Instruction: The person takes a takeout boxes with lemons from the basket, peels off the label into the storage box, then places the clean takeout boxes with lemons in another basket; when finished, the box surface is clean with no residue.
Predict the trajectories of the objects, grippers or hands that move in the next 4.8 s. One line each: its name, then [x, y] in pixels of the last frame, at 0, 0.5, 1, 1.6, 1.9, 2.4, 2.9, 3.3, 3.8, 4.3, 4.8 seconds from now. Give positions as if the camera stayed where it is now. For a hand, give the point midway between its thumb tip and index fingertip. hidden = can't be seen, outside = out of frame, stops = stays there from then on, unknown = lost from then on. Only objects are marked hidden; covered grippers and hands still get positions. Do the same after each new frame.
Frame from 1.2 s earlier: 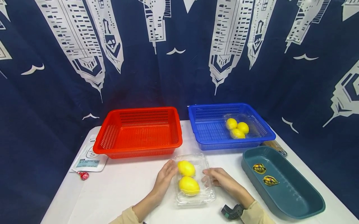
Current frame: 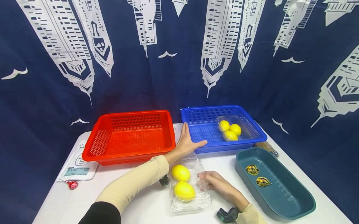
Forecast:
clear plastic takeout box with two lemons: [189, 184] [189, 184] [191, 185] [213, 178] [223, 160] [217, 129] [212, 117] [205, 120] [202, 126] [203, 128] [202, 130]
right hand: [203, 176] [203, 175] [205, 178] [227, 167] [236, 150] [230, 121] [224, 109] [217, 112] [214, 119] [214, 122] [215, 126]

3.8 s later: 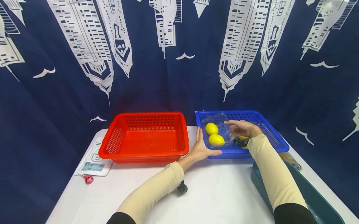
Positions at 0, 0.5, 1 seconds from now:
right hand: [230, 124] [230, 127] [231, 131]

